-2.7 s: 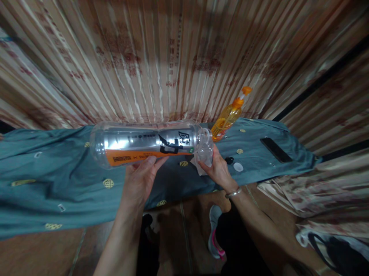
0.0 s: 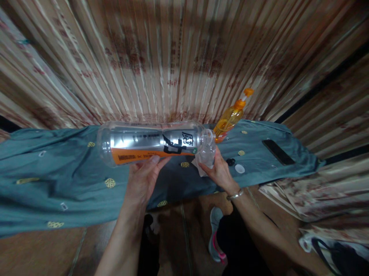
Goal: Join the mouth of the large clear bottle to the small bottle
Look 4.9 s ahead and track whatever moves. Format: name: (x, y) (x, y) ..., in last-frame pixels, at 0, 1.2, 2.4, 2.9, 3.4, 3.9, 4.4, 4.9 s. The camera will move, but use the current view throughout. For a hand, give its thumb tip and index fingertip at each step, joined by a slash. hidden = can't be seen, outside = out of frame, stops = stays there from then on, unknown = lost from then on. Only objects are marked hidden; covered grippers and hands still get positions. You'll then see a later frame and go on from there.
left hand: (160, 155)/(149, 152) (161, 153)/(151, 138) (161, 153)/(154, 145) (161, 152)/(153, 141) stops

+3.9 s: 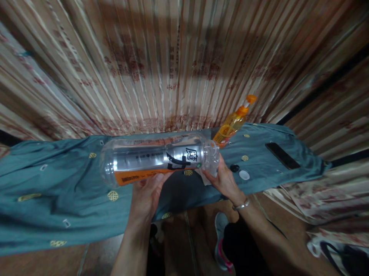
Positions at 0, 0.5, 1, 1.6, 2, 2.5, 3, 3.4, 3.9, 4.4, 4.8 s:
left hand: (167, 169)/(157, 151) (167, 170)/(155, 151) (165, 169)/(157, 153) (165, 168)/(157, 155) (164, 168)/(154, 154) (165, 170)/(154, 157) (163, 169)/(152, 162) (164, 169)/(152, 158) (168, 169)/(155, 161) (168, 169)/(156, 168) (166, 170)/(153, 162)

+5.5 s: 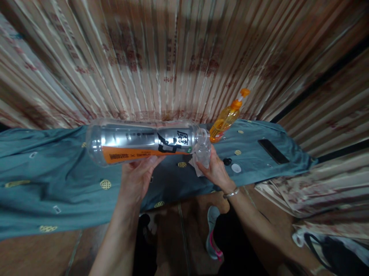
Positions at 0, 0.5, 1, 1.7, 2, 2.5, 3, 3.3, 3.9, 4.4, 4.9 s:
left hand: (161, 154)/(147, 145) (161, 156)/(145, 146) (162, 155)/(147, 148) (163, 155)/(148, 153) (163, 155)/(149, 146) (163, 155)/(146, 152) (162, 157)/(145, 160) (162, 156)/(148, 154) (162, 155)/(147, 145) stops

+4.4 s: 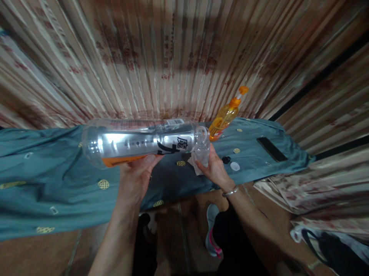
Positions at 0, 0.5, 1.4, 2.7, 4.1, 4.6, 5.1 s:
left hand: (160, 153)/(146, 147) (159, 153)/(145, 146) (159, 153)/(145, 146) (157, 153)/(143, 154) stops

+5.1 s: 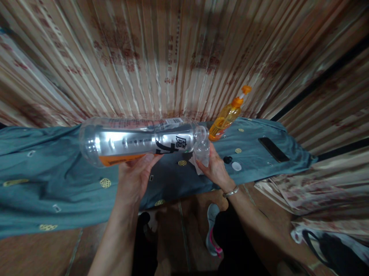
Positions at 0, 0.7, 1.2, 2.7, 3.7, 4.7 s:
left hand: (158, 152)/(144, 155) (158, 152)/(142, 155) (158, 152)/(141, 154) (157, 152)/(142, 158) (150, 151)/(139, 154) (150, 151)/(145, 158)

